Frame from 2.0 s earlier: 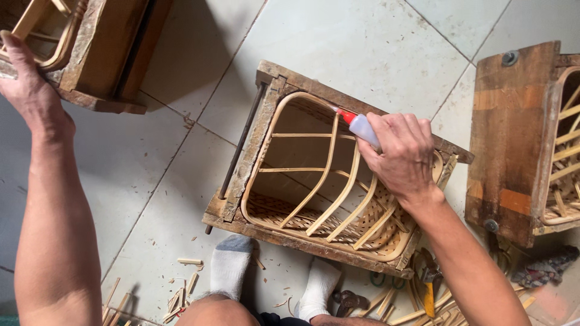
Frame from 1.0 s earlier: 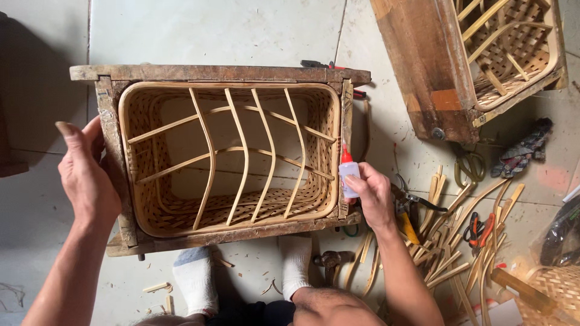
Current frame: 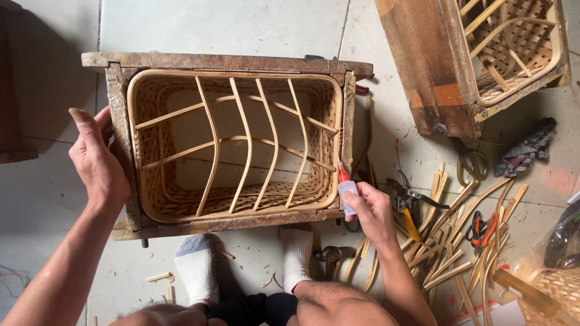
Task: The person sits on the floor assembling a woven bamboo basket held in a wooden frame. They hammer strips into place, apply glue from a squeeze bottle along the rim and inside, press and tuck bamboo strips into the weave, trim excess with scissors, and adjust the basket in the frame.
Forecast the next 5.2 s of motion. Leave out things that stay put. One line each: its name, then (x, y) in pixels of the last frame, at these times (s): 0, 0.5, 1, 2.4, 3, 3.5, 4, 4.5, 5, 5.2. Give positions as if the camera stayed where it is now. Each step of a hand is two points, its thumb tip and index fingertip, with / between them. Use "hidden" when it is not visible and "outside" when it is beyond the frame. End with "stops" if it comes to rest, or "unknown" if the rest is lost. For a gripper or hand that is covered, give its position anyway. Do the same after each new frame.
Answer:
woven basket in wooden frame: (234, 147) (230, 146) (246, 137) (248, 154) (202, 107) (189, 162) (215, 148) (228, 135) stops
glue bottle with red cap: (347, 193) (347, 226) (394, 165) hidden (395, 131) (395, 131) (404, 144) (279, 134) (217, 107) (214, 103)
left hand: (75, 117)/(115, 104) (82, 122)/(118, 107) (57, 103)/(113, 103) (31, 61)/(89, 74) outside/(67, 177) (44, 222)/(97, 210) (79, 188)/(91, 176) (93, 177)/(113, 169) stops
right hand: (349, 194)/(344, 196) (348, 226)/(344, 228) (385, 167)/(394, 159) (409, 74)/(368, 81) (361, 175)/(348, 168) (392, 159)/(401, 150) (395, 129)/(409, 124) (278, 150)/(282, 123) (229, 112)/(237, 120) (227, 109)/(233, 119)

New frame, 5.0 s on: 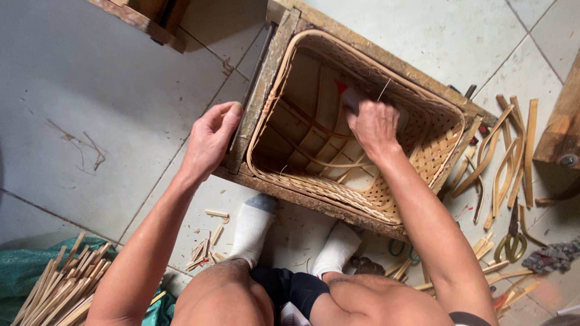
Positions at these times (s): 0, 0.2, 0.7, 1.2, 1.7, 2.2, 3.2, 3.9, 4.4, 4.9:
woven basket in wooden frame: (349, 125) (353, 125) (351, 123) (351, 122) (350, 125) (348, 127) (346, 124) (404, 177) (400, 182) (396, 172)
glue bottle with red cap: (350, 97) (350, 93) (345, 91) (331, 89) (365, 103) (390, 114) (414, 140) (406, 175) (401, 192) (397, 201)
left hand: (236, 110)/(240, 105) (235, 110)/(240, 107) (234, 110)/(239, 109) (232, 109)/(238, 110) (217, 105)/(229, 110) (212, 105)/(227, 111) (222, 97)/(230, 122) (317, 172)/(297, 197) (312, 175)/(292, 202) (298, 163)/(278, 190)
right hand: (356, 107)/(361, 118) (357, 104)/(358, 115) (349, 97)/(350, 110) (347, 92)/(342, 103) (367, 115)/(375, 127) (395, 123)/(398, 138) (407, 149)/(420, 145) (401, 174)/(408, 183) (395, 193)/(405, 202) (394, 200)/(404, 215)

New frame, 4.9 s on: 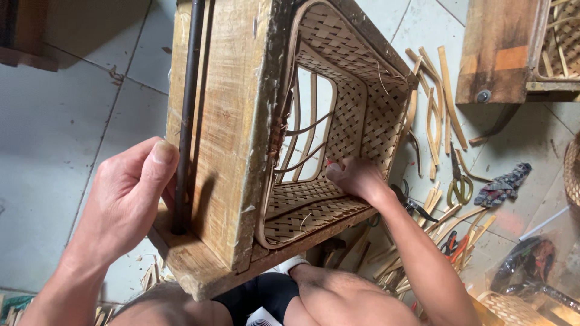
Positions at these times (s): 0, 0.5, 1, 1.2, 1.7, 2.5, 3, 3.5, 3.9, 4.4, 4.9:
woven basket in wooden frame: (285, 136) (258, 112) (253, 122) (251, 121) (257, 121) (267, 111) stops
glue bottle with red cap: (333, 169) (299, 163) (294, 169) (291, 170) (279, 164) (237, 155) (217, 151) (205, 128) (184, 106) (180, 90) (184, 81)
left hand: (164, 149)/(169, 184) (127, 113)/(138, 136) (76, 147)/(101, 147) (88, 169)/(104, 161) (107, 164)/(122, 163) (119, 158)/(134, 158) (122, 155)/(137, 155) (123, 154)/(139, 154) (122, 153)/(139, 154) (120, 154)/(140, 155) (117, 155)/(137, 156)
right hand: (330, 169)/(344, 182) (312, 171)/(310, 162) (312, 174)/(307, 168) (311, 174)/(307, 170) (292, 171)/(287, 164) (255, 161)/(249, 155) (236, 162)/(235, 153) (229, 134)/(229, 128) (212, 96)/(222, 114) (200, 95)/(206, 101) (206, 72)/(214, 84)

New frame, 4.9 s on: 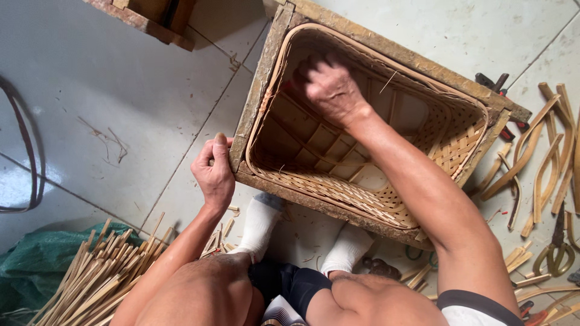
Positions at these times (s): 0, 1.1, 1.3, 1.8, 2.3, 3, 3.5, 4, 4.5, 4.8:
woven basket in wooden frame: (361, 125) (362, 127) (360, 126) (341, 126) (288, 123) (338, 127) (364, 94) (387, 79) (390, 83) (384, 103)
glue bottle with red cap: (295, 83) (300, 64) (318, 78) (536, 199) (505, 229) (509, 221) stops
left hand: (221, 138)/(234, 142) (219, 139)/(233, 143) (220, 138)/(234, 142) (202, 137)/(216, 150) (178, 144)/(194, 154) (219, 152)/(190, 140) (320, 138)/(259, 90) (339, 82)/(296, 20) (312, 108)/(301, 55) (327, 206)/(340, 171)
right hand: (314, 76)/(319, 89) (320, 61)/(319, 76) (333, 85)/(332, 80) (520, 203)/(541, 196) (506, 222)/(521, 222) (512, 219)/(532, 216) (478, 158)/(484, 148) (401, 212)/(410, 203) (401, 220)/(405, 210) (421, 256)/(425, 250)

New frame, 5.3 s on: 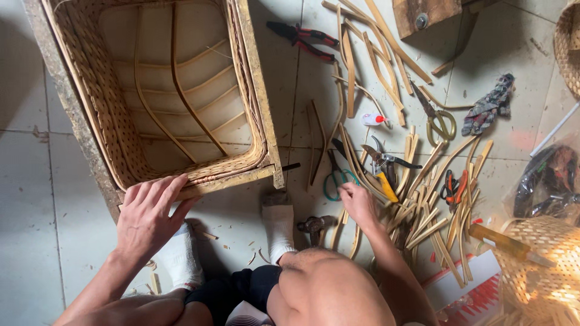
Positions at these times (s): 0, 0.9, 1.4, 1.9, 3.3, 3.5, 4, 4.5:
woven basket in wooden frame: (163, 95) (171, 94) (178, 84) (191, 81) (169, 60) (158, 60) (145, 59) (125, 57)
dark knife with wooden handle: (345, 153) (345, 153) (363, 154) (268, 181) (83, 236) outside (30, 258) outside
green-handled scissors: (339, 179) (316, 186) stops
left hand: (192, 201)/(182, 174) (218, 192)/(211, 164) (224, 186)/(213, 155) (245, 177)/(242, 156) (131, 180)/(122, 154) (142, 169)/(117, 142) (150, 164)/(110, 133) (147, 162)/(102, 130)
right hand: (339, 189)/(340, 186) (342, 167)/(343, 160) (362, 154)/(367, 149) (310, 183)/(301, 158) (203, 217)/(188, 186) (158, 218)/(148, 187) (174, 216)/(167, 184) (183, 195)/(158, 171)

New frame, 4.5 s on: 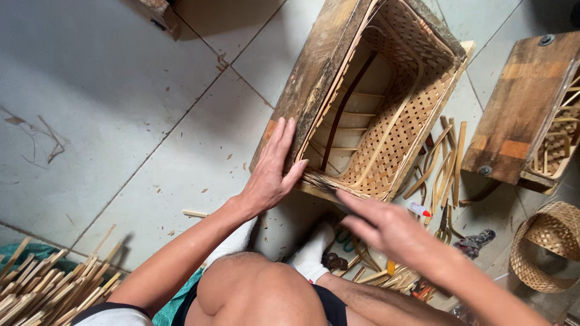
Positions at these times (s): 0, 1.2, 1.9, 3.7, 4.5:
woven basket in wooden frame: (367, 101) (359, 111) (366, 102) (374, 100) (372, 113)
dark knife with wooden handle: (362, 216) hidden (509, 47) outside (372, 23)
left hand: (305, 165)/(294, 122) (324, 140)/(297, 91) (328, 133)/(296, 82) (328, 89)/(315, 32) (310, 127)/(304, 73)
right hand: (347, 217)/(336, 187) (336, 39)/(364, 42) (486, 36)/(462, 33) (464, 1)/(455, 11) (368, 43)/(385, 42)

